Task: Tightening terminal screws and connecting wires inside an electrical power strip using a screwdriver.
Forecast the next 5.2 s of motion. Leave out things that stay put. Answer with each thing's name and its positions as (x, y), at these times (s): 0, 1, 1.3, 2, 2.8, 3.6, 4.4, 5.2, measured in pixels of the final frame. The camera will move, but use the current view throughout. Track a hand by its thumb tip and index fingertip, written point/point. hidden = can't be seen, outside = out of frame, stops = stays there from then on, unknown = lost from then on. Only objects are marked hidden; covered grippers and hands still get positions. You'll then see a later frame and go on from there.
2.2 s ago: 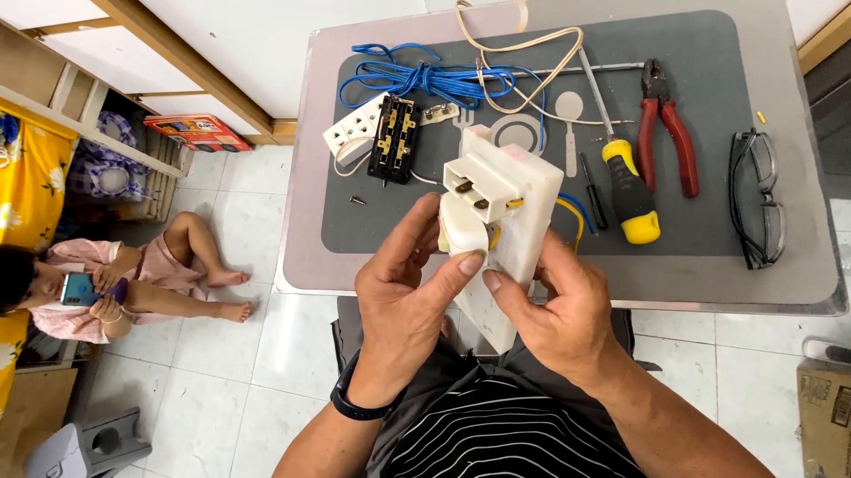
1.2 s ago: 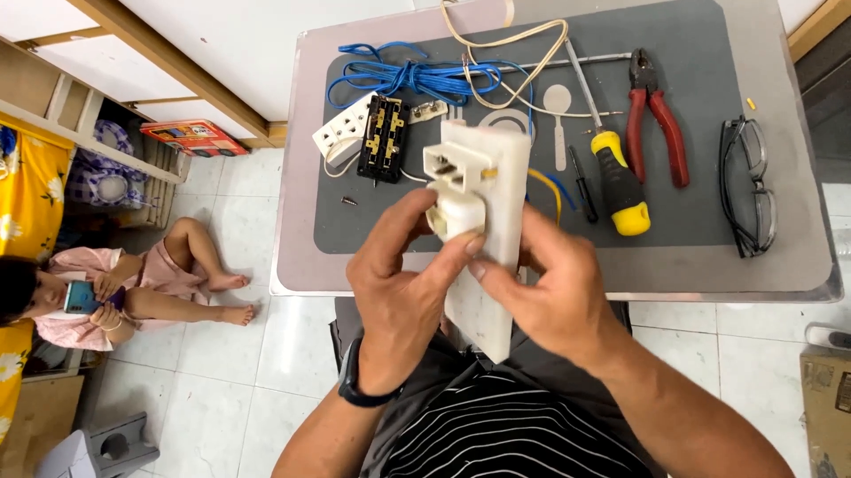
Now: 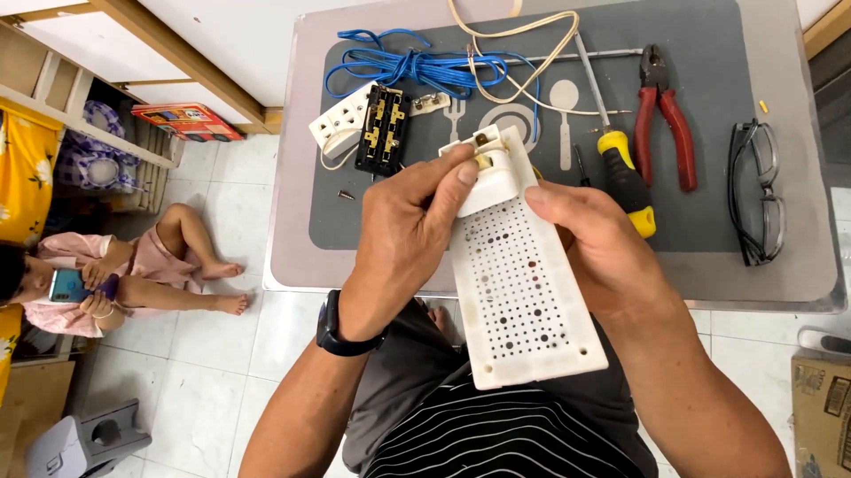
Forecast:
white perforated switch board with wires: (512, 259) (492, 244) (492, 240) (475, 256) (427, 252) (426, 261) (427, 270) (429, 262)
small black screwdriver: (582, 173) (582, 173) (582, 173) (582, 173) (582, 173) (481, 239) (451, 251) (479, 233)
left hand: (468, 166)/(477, 141) (475, 189)/(468, 156) (482, 201)/(452, 165) (465, 236)/(448, 208) (435, 234)/(412, 198) (441, 241)/(424, 209) (448, 247)/(433, 222) (438, 234)/(424, 202)
right hand: (524, 196)/(493, 194) (526, 217)/(487, 177) (505, 214)/(481, 168) (471, 240)/(474, 165) (577, 215)/(610, 191) (490, 229)/(498, 235) (447, 257)/(503, 271) (468, 237)/(508, 220)

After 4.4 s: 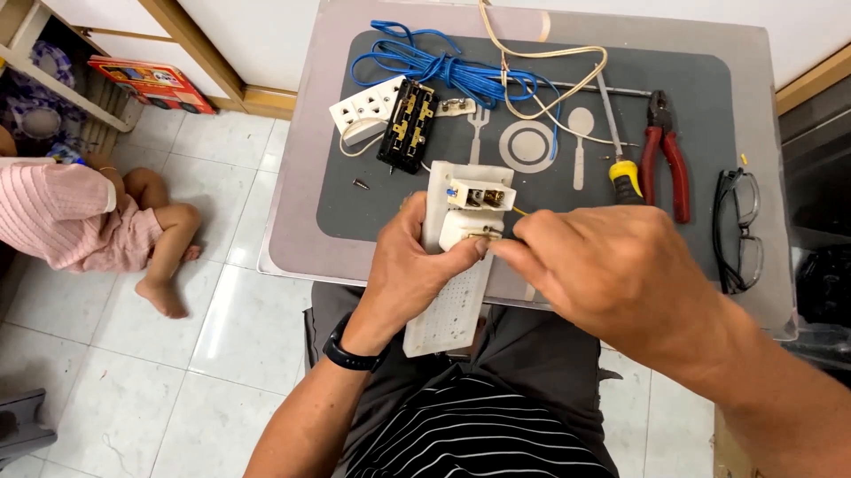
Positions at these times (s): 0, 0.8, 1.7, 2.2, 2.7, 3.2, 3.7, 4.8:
white perforated switch board with wires: (455, 262) (461, 253) (465, 256) (463, 254) (466, 252) (461, 248) (463, 247) (495, 242)
small black screwdriver: (512, 240) (540, 225) (535, 217) (515, 215) (545, 208) (519, 208) (493, 203) (644, 264)
left hand: (481, 241)/(464, 216) (478, 226)/(461, 194) (487, 227)/(465, 197) (486, 225)/(462, 197) (479, 223)/(459, 194) (468, 218)/(448, 193) (468, 216)/(450, 191) (468, 176)/(477, 161)
right hand: (496, 248)/(556, 265) (521, 230)/(563, 218) (524, 228)/(552, 208) (520, 216)/(552, 221) (506, 211)/(563, 204) (489, 213)/(551, 211) (502, 188)/(550, 201) (599, 269)/(599, 256)

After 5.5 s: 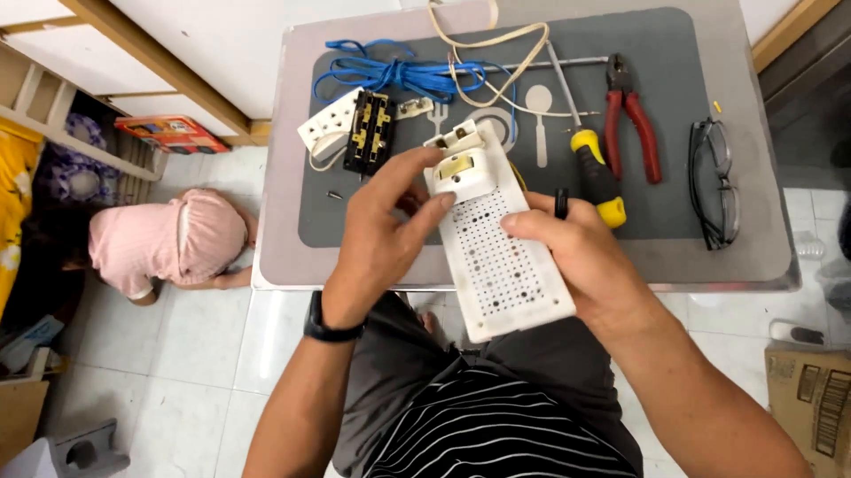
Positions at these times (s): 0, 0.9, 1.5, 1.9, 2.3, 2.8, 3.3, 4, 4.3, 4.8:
small black screwdriver: (561, 203) (557, 224) (553, 231) (563, 248) (556, 260) (609, 178) (565, 229) (549, 229) (551, 229) (568, 208)
left hand: (448, 198)/(437, 153) (482, 191)/(487, 163) (484, 198)/(483, 164) (483, 204)/(480, 177) (484, 208)/(479, 181) (486, 204)/(487, 181) (485, 207)/(487, 178) (485, 204)/(487, 177) (482, 209)/(483, 183) (481, 217)/(487, 187)
right hand: (502, 224)/(489, 207) (508, 213)/(505, 218) (524, 233)/(511, 239) (520, 254)/(529, 232) (520, 268)/(527, 248) (596, 187)/(583, 200) (566, 223)/(560, 221) (540, 227)/(536, 219) (544, 226)/(540, 221) (559, 202)/(558, 203)

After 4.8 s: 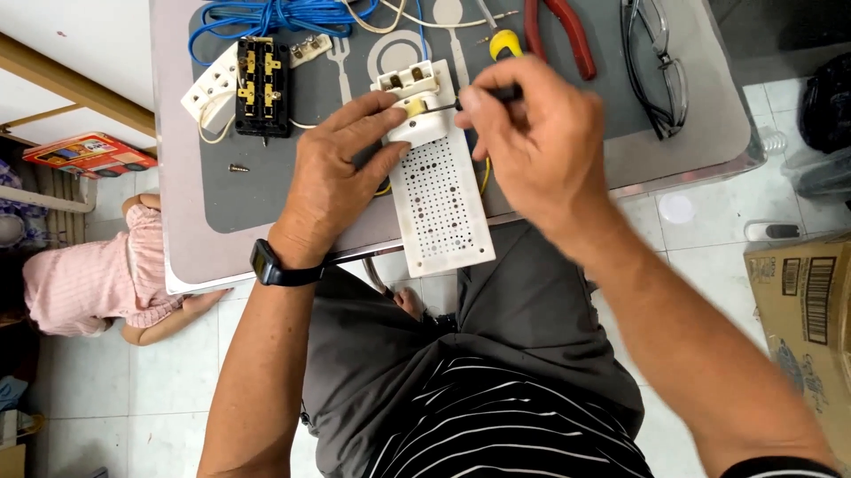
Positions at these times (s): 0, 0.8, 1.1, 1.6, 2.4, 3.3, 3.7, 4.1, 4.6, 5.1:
small black screwdriver: (484, 98) (436, 88) (435, 87) hidden hidden hidden hidden hidden hidden (416, 121)
right hand: (470, 90)/(473, 97) (423, 84)/(439, 90) (419, 88)/(435, 94) (376, 83)/(439, 83) (402, 85)/(445, 82) (398, 80)/(415, 65) (401, 96)/(414, 79) (414, 91)/(430, 88) (392, 110)/(449, 85) (417, 109)/(429, 86)

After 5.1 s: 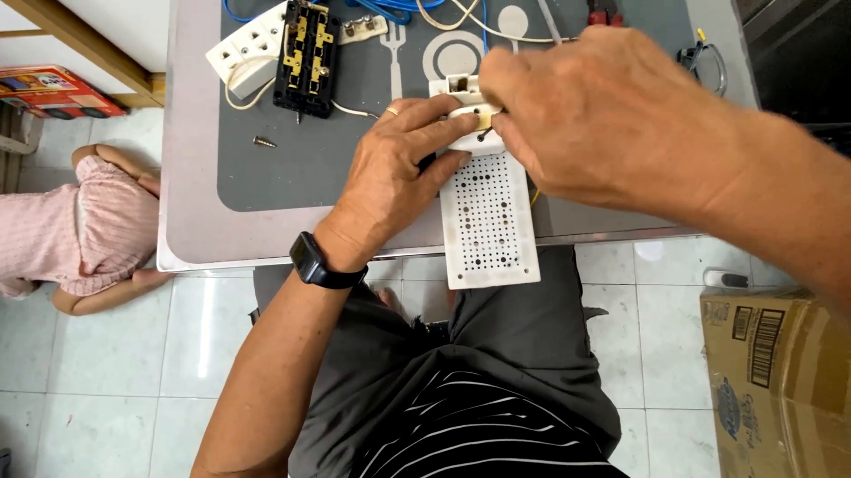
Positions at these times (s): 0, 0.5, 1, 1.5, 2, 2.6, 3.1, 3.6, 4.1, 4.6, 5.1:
white perforated switch board with wires: (484, 186) (483, 184) (482, 182) (479, 180) (479, 177) (479, 178) (481, 177) (485, 181) (491, 163) (490, 145) (485, 138)
small black screwdriver: (492, 127) (493, 122) (494, 116) (496, 110) (483, 122) (487, 118) (500, 103) (564, 83) (653, 56) (588, 61) (529, 54)
left hand: (465, 154)/(473, 118) (462, 150)/(471, 116) (464, 152)/(465, 103) (460, 148)/(467, 107) (460, 146)/(470, 108) (458, 145)/(468, 110) (459, 147)/(470, 103) (461, 149)/(467, 103) (433, 161)/(456, 86) (474, 141)/(462, 88) (469, 137)/(460, 84)
right hand: (495, 115)/(514, 95) (460, 121)/(523, 92) (478, 109)/(528, 105) (489, 124)/(505, 89) (480, 106)/(519, 79) (499, 102)/(525, 84) (489, 115)/(520, 86) (471, 111)/(519, 89) (617, 57)/(637, 54) (567, 59)/(576, 61) (513, 59)/(518, 58)

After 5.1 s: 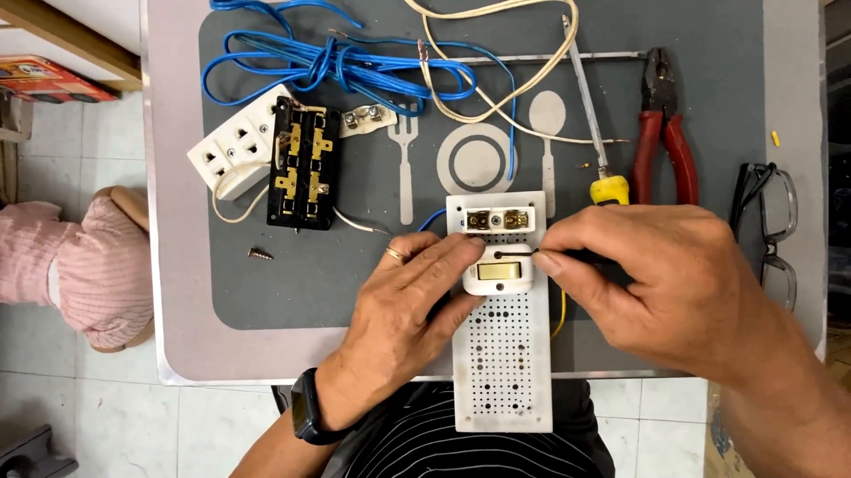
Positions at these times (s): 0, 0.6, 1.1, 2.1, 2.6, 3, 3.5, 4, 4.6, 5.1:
white perforated switch board with wires: (500, 311) (498, 324) (494, 328) (493, 327) (495, 326) (494, 327) (494, 323) (497, 324) stops
small black screwdriver: (558, 254) (509, 265) (493, 274) (514, 242) (513, 258) (500, 266) (514, 246) hidden hidden (563, 215)
left hand: (481, 294)/(475, 247) (482, 299)/(473, 248) (477, 301)/(470, 246) (469, 296)/(481, 213) (475, 302)/(481, 189) (480, 300)/(491, 243) stops
right hand: (539, 258)/(545, 252) (473, 267)/(535, 257) (506, 264)/(532, 272) (513, 244)/(566, 245) (516, 260)/(549, 264) (500, 275)/(542, 274) (508, 236)/(559, 233) (498, 266)/(552, 266) (534, 241)/(522, 176) (530, 227)/(554, 227)

